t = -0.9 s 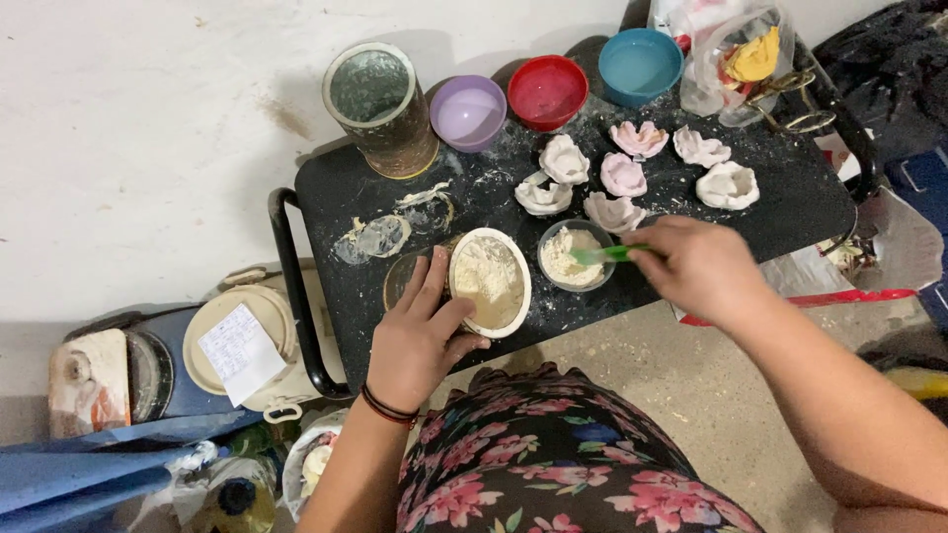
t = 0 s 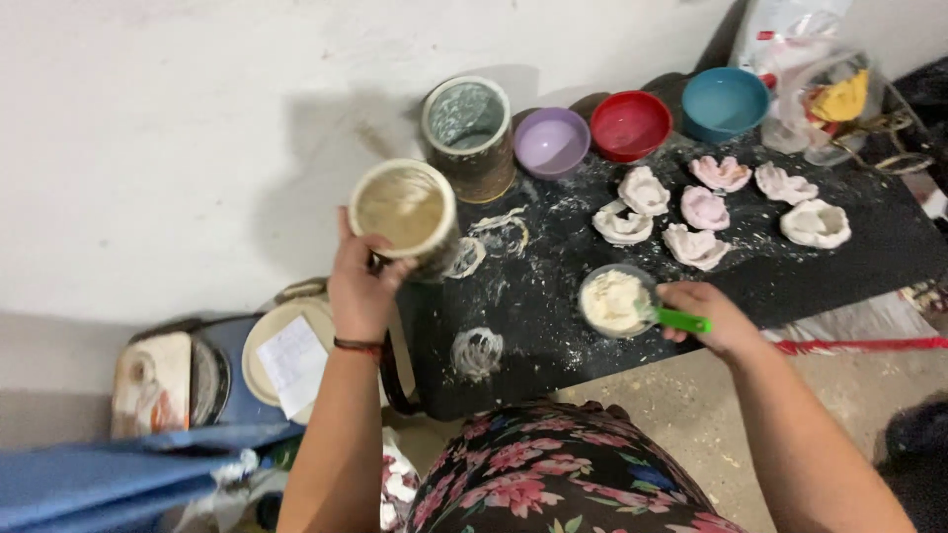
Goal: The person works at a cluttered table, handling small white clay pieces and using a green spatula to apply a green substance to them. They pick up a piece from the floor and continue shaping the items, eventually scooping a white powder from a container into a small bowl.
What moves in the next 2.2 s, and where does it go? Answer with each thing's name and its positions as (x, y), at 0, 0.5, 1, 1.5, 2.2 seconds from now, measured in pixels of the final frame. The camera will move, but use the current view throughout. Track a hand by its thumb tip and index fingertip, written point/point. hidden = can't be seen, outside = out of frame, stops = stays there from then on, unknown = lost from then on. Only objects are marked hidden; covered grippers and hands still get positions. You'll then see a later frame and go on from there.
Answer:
brown cylindrical powder container with cream rim: (407, 219) (386, 182) stops
green spatula: (671, 317) (648, 326) stops
red bowl: (630, 124) (630, 124) (630, 124) (626, 122) (602, 218)
left hand: (414, 260)/(388, 248) (401, 216)/(360, 189) (474, 333)/(486, 346) (544, 333)/(527, 317) (579, 231)/(553, 218)
right hand: (661, 292)/(654, 305) (694, 263)/(678, 249) (741, 196)/(736, 197) (643, 155)/(637, 142) (656, 248)/(642, 221)

